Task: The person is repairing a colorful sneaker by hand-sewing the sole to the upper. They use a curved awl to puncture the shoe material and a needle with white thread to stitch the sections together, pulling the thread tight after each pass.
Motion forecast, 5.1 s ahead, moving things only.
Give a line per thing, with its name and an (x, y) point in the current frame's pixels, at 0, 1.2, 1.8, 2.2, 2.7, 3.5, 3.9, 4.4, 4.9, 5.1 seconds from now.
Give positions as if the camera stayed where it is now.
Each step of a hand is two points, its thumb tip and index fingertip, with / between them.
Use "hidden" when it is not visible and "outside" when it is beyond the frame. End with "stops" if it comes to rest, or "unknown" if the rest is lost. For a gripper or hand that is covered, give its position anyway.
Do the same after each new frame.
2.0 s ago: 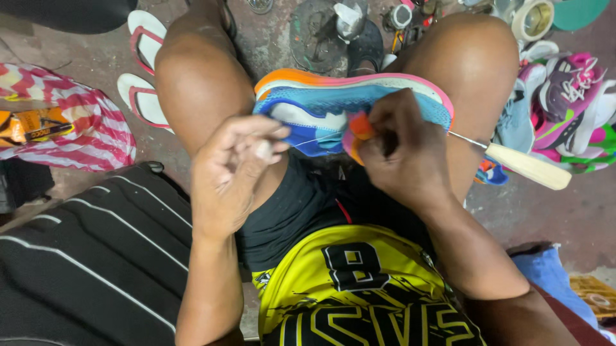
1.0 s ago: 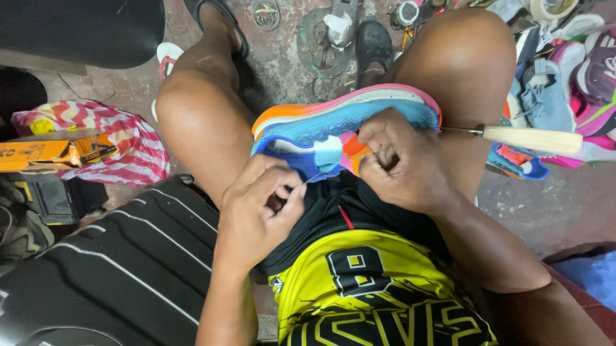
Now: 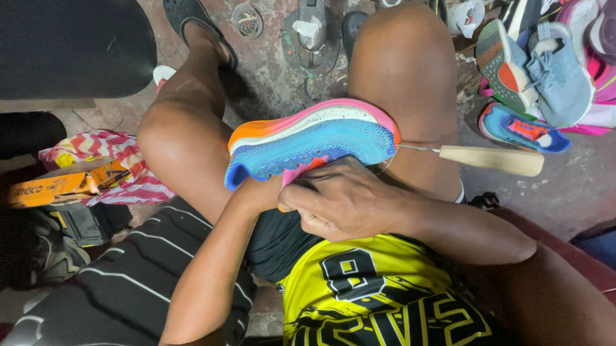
blue, orange and pink sneaker: (313, 144) (300, 147) (300, 146) (298, 140) (297, 140) (296, 140) (299, 138) (296, 136) (296, 139) (293, 140)
wooden-handled awl: (476, 157) (444, 144) (459, 153) (455, 153) (449, 157) (435, 168) (452, 165) (460, 152) (482, 133) (473, 131)
white thread: (385, 165) (369, 170) (374, 172) (372, 168) (371, 171) (369, 175) (372, 173) (369, 169) (374, 167) (378, 165)
left hand: (313, 187)/(324, 158) (306, 183)/(312, 141) (308, 177)/(313, 137) (301, 152)/(312, 128) (305, 165)/(312, 132) (307, 170)/(315, 133) (307, 172)/(313, 133) (306, 171)/(313, 138) (298, 166)/(308, 146) (293, 166)/(303, 150)
right hand: (306, 211)/(293, 203) (427, 157)/(401, 140) (462, 166)/(412, 147) (448, 168)/(410, 148) (440, 170)/(406, 149) (431, 168)/(400, 153) (434, 174)/(424, 157) (416, 161)/(413, 150) (406, 155)/(434, 136) (430, 146)/(470, 138)

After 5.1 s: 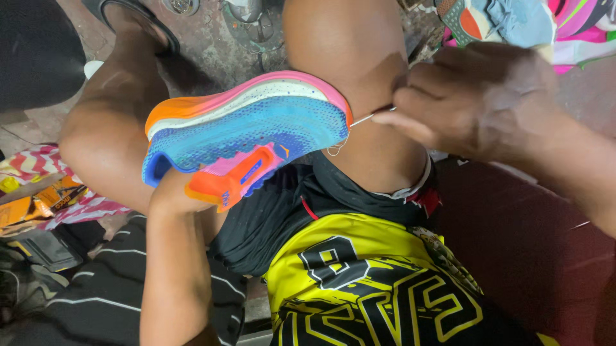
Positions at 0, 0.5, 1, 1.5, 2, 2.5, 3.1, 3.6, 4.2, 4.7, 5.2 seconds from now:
blue, orange and pink sneaker: (248, 130) (260, 123) (253, 121) (251, 124) (253, 124) (248, 126) (242, 124) (230, 131) (248, 127) (252, 134) (252, 133)
wooden-handled awl: (433, 96) (458, 117) (446, 118) (428, 119) (432, 125) (416, 143) (425, 133) (406, 137) (430, 161) (507, 131) (430, 128)
white thread: (336, 148) (371, 125) (363, 135) (366, 129) (377, 128) (368, 122) (367, 135) (360, 133) (383, 162) (422, 147) (383, 151)
left hand: (252, 158)/(260, 139) (219, 187)/(199, 186) (337, 149)/(324, 129) (338, 150)/(330, 130) (354, 143)/(351, 124) (350, 118)/(349, 102) (349, 129)/(337, 93) (338, 120)/(329, 77) (371, 146)/(369, 109) (371, 158)/(410, 107) (380, 166)/(391, 63)
right hand: (388, 119)/(429, 105) (400, 133)/(439, 119) (396, 126)/(399, 107) (381, 129)/(381, 120) (388, 132)/(390, 124) (360, 151)/(373, 102) (378, 133)/(380, 122) (364, 134)/(362, 125) (410, 137)/(397, 146) (481, 124)/(463, 122) (388, 124)/(390, 114)

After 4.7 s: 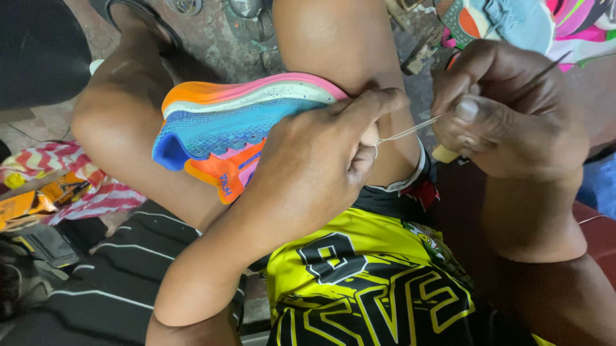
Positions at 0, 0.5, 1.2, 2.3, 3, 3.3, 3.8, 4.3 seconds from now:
blue, orange and pink sneaker: (245, 128) (245, 124) (258, 117) (258, 137) (269, 130) (275, 126) (257, 131) (257, 137)
wooden-handled awl: (486, 117) (418, 119) (439, 101) (405, 155) (399, 136) (397, 131) (391, 134) (386, 140)
white thread: (402, 133) (368, 139) (382, 118) (377, 148) (364, 136) (156, 200) (353, 137) (360, 139)
left hand: (360, 149)/(394, 97) (368, 156)/(372, 53) (381, 141)/(365, 35) (160, 189)/(172, 185) (210, 184)/(183, 216) (110, 198)/(107, 232) (222, 177)/(226, 163) (190, 194)/(178, 203)
right hand: (460, 111)/(445, 110) (377, 117)/(379, 106) (452, 71)/(427, 63) (361, 184)/(369, 107) (347, 141)/(370, 100) (348, 133)/(375, 93) (341, 141)/(363, 96) (338, 147)/(353, 105)

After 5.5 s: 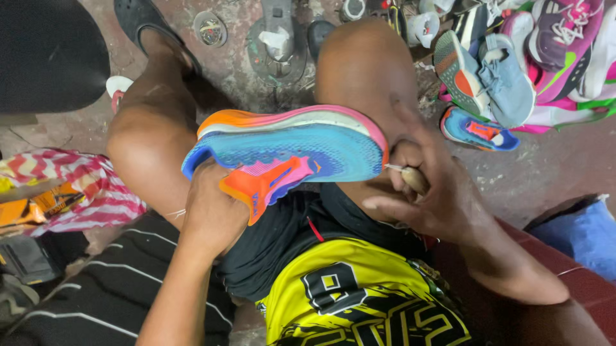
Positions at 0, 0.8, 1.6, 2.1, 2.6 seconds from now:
blue, orange and pink sneaker: (289, 154) (284, 157) (277, 157) stops
wooden-handled awl: (414, 179) (427, 177) (439, 157) (429, 152) (435, 140)
white thread: (393, 167) (378, 177) (373, 178) (375, 182) hidden
left hand: (260, 177)/(269, 159) (260, 168)/(264, 141) (275, 175)/(275, 147) (268, 176)/(264, 147) (258, 172)/(261, 148)
right hand: (374, 202)/(401, 113) (390, 186)/(395, 180) (425, 161)/(419, 175) (406, 150)/(407, 163) (418, 144)/(418, 157)

